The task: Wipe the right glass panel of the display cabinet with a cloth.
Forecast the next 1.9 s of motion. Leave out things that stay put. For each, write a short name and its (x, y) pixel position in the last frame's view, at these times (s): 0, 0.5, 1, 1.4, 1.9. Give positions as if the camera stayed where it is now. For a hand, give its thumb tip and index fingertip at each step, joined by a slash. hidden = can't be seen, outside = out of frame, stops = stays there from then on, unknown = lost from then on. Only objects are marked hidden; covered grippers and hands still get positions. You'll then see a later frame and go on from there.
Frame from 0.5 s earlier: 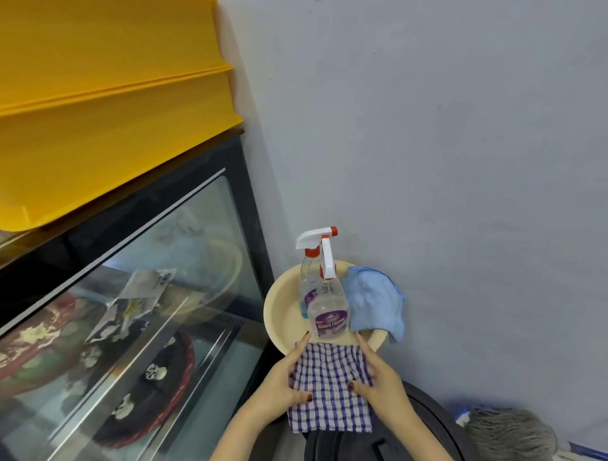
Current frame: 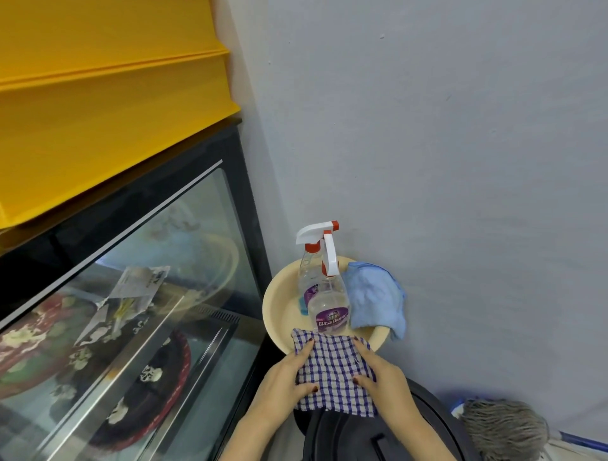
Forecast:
left hand: (314, 382)/(311, 333) (308, 395)/(307, 356) (299, 408)/(296, 366) (304, 402)/(299, 359) (308, 374)/(307, 336)
right hand: (357, 378)/(357, 338) (349, 373)/(349, 334) (352, 386)/(365, 378) (348, 380)/(361, 380) (345, 384)/(356, 369)

